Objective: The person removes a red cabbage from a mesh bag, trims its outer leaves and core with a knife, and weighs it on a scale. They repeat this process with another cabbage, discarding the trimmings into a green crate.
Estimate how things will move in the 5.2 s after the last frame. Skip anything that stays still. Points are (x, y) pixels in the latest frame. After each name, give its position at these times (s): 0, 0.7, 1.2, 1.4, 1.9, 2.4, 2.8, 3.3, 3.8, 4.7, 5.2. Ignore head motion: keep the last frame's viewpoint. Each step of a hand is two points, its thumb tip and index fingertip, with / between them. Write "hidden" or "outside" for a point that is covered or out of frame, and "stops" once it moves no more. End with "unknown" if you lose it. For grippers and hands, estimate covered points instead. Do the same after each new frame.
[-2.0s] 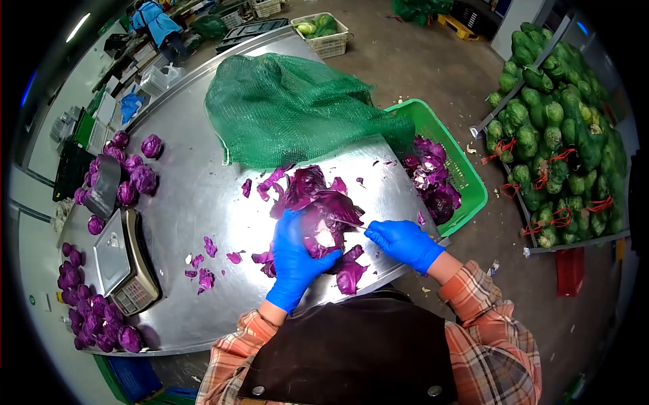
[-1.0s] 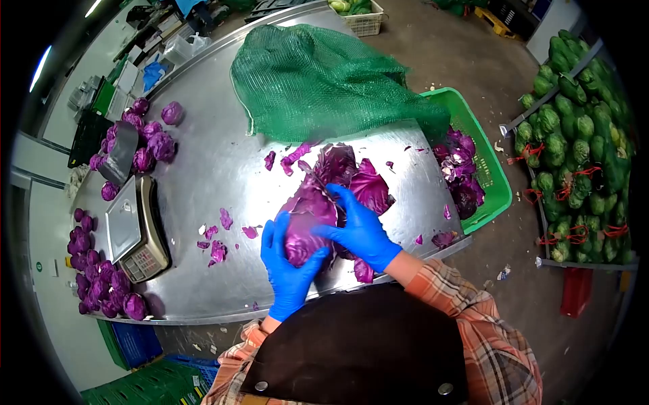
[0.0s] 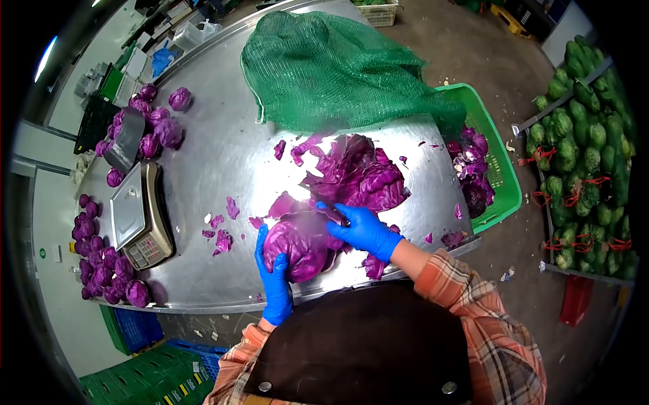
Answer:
red cabbage head: (298, 248) (234, 287) (249, 264) (257, 250) (354, 224) (339, 222) (349, 206) (356, 198) (365, 191) (353, 214) (345, 230)
curved knife with wooden handle: (335, 214) (285, 222) (317, 210) (332, 205) (370, 190) (384, 216) (378, 197) (383, 194) (377, 165) (393, 212) (395, 177)
pile of red cabbage leaves: (357, 176) (366, 178) (466, 171) (473, 172) stops
left hand: (283, 253)/(263, 231) (212, 281)/(231, 258) (221, 245)/(238, 227) (233, 232)/(252, 216) (353, 245)/(326, 189) (341, 249)/(315, 204) (364, 232)/(318, 179) (379, 218)/(328, 172) (379, 205)/(339, 165) (359, 224)/(337, 184) (348, 256)/(338, 197)
right hand: (329, 224)/(326, 207) (301, 222)/(301, 193) (422, 192)/(425, 178) (476, 187)/(481, 160) (364, 214)/(357, 191) (369, 229)/(363, 203) (380, 210)/(382, 184) (379, 199)/(385, 177) (382, 168)/(382, 175) (399, 218)/(398, 212) (386, 185)/(394, 181)

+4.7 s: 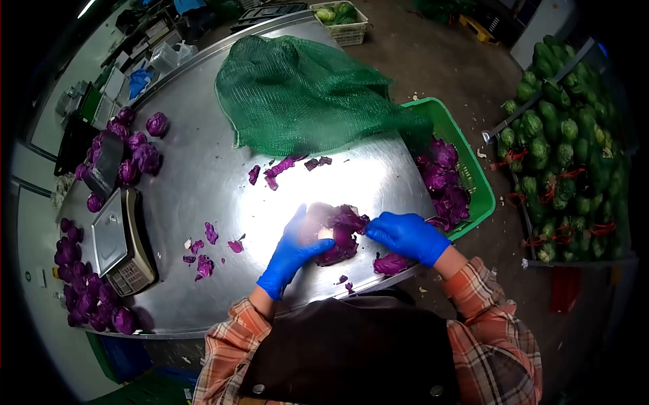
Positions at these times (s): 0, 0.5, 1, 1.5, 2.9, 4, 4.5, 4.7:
red cabbage head: (327, 233) (320, 248) (299, 260) (278, 262) (292, 230) (297, 247) stops
curved knife with wooden handle: (365, 228) (365, 194) (323, 244) (351, 199) hidden (332, 246) (351, 225) (343, 240)
pile of red cabbage leaves: hidden (345, 210) (326, 212) (321, 216) (342, 216) stops
left hand: (333, 242)/(310, 205) (325, 273)/(311, 218) (312, 285)/(272, 231) (281, 272)/(252, 236) (297, 222)/(268, 214) (306, 254)/(274, 223) (308, 258)/(275, 225) (312, 255)/(278, 222)
right hand: (371, 233)/(370, 228) (357, 203)/(364, 199) (311, 259)/(312, 223) (340, 205)/(337, 197) (305, 207)/(309, 199) (340, 256)/(344, 252) (360, 232)/(363, 230) (353, 247)/(355, 243)

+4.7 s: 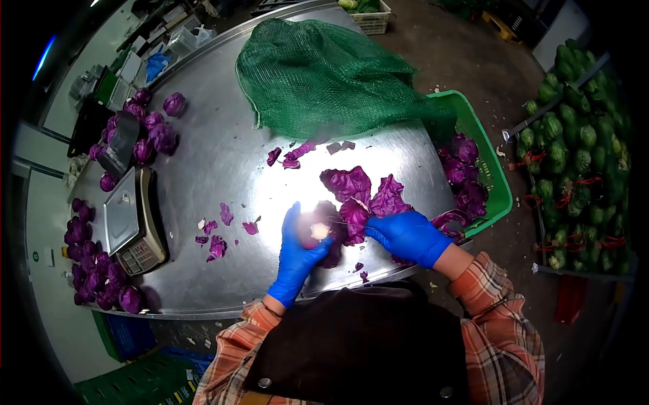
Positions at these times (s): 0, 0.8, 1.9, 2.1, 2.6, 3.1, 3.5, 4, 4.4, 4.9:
red cabbage head: (318, 230) (296, 258) (294, 244) (296, 245) (293, 249) (292, 245) (292, 237) (303, 243) (298, 234) (313, 229)
curved knife with wooden handle: (363, 227) (327, 214) (330, 233) (335, 227) (410, 159) (321, 206) (338, 210) (385, 190) (342, 208) (359, 203)
left hand: (329, 240)/(297, 205) (302, 286)/(265, 241) (295, 257)/(282, 240) (299, 258)/(280, 239) (280, 261)/(284, 244) (287, 263)/(269, 225) (297, 267)/(260, 222) (307, 270)/(269, 225) (310, 262)/(263, 221) (314, 257)/(273, 215)
right hand: (372, 235)/(374, 230) (314, 217)/(318, 214) (322, 249)/(323, 224) (324, 244)/(327, 235) (388, 175)/(393, 168) (307, 221)/(305, 211) (323, 224)/(323, 207) (367, 205)/(354, 204) (326, 224)/(324, 211) (340, 210)/(339, 210)

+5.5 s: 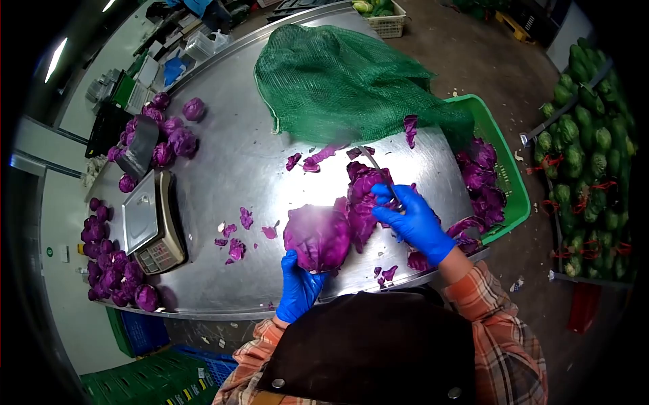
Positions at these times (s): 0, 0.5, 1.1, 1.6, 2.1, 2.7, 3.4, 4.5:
red cabbage head: (316, 239) (282, 272) (162, 286) (101, 248) (80, 261) (80, 261) (78, 255) (133, 283)
curved knife with wooden handle: (393, 194) (367, 216) (348, 231) (282, 250) (237, 267) (257, 241) (238, 263) (209, 266)
pile of red cabbage leaves: (382, 202) (405, 180) (458, 171) hidden hidden hidden hidden hidden
left hand: (294, 250)/(310, 231) (295, 268)/(319, 251) (187, 267)/(197, 251) (135, 227)/(112, 229) (146, 250)/(126, 252) (179, 284)/(166, 275) (131, 235)/(106, 219) (175, 270)/(188, 256)
right hand: (375, 210)/(371, 195) (371, 202)/(369, 206) (348, 247)/(348, 251) (274, 253)/(275, 258) (233, 272)/(238, 275) (251, 236)/(251, 241) (235, 263)/(236, 269) (202, 270)/(207, 254)

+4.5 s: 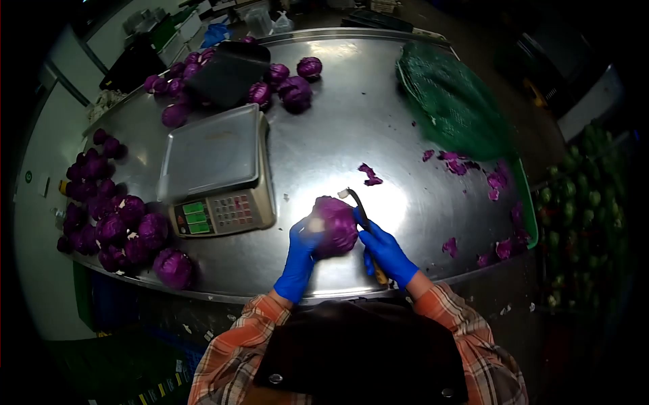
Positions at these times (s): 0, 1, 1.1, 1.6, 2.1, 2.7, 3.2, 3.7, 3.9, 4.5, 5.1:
red cabbage head: (331, 227) (368, 211) (375, 213) (357, 224) (358, 219) (363, 215) (376, 220) (359, 220) (359, 222) (358, 249) (363, 260)
curved knife with wooden handle: (368, 229) (368, 207) (383, 197) (387, 212) (372, 218) (368, 203) (424, 174) (366, 216) (371, 217) (384, 219) (396, 221)
left hand: (316, 228)/(321, 216) (369, 229)/(333, 199) (373, 235)/(337, 202) (348, 243)/(320, 212) (356, 228)/(342, 210) (363, 228)/(349, 202) (363, 242)/(353, 202) (358, 229)/(340, 203) (359, 235)/(338, 206) (354, 277)/(326, 224) (355, 286)/(351, 242)
right hand: (364, 232)/(359, 217) (372, 212)/(374, 209) (378, 204)/(378, 211) (381, 218)/(383, 206) (377, 227)/(377, 218) (362, 209)/(361, 197) (405, 174)/(402, 179) (356, 224)/(358, 207) (364, 223)/(363, 207) (342, 257)/(345, 215) (386, 226)/(379, 226)

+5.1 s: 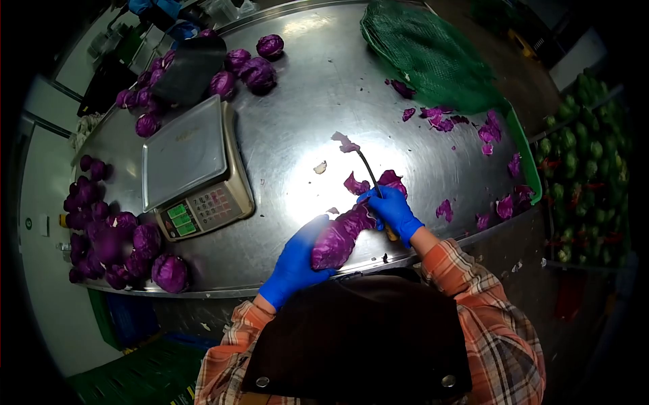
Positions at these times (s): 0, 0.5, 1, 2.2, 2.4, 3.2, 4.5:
red cabbage head: (324, 246) (290, 245) (298, 244) (291, 245) (292, 246) (296, 231) (295, 244)
curved knife with wooden handle: (378, 190) (402, 181) hidden (311, 230) (314, 222) (332, 224) (354, 202)
torn red cabbage leaf: (345, 229) (373, 217) (397, 198) stops
left hand: (338, 268)/(327, 221) (296, 252)/(261, 221) (305, 254)/(267, 226) (292, 251)/(261, 230) (289, 255)/(261, 231) (299, 239)/(264, 224) (261, 245)/(279, 212)
right hand: (368, 198)/(360, 198) (390, 192)/(383, 181) (314, 228)/(314, 224) (303, 241)/(303, 214) (308, 227)/(306, 226) (320, 233)/(325, 224) (342, 206)/(338, 216)

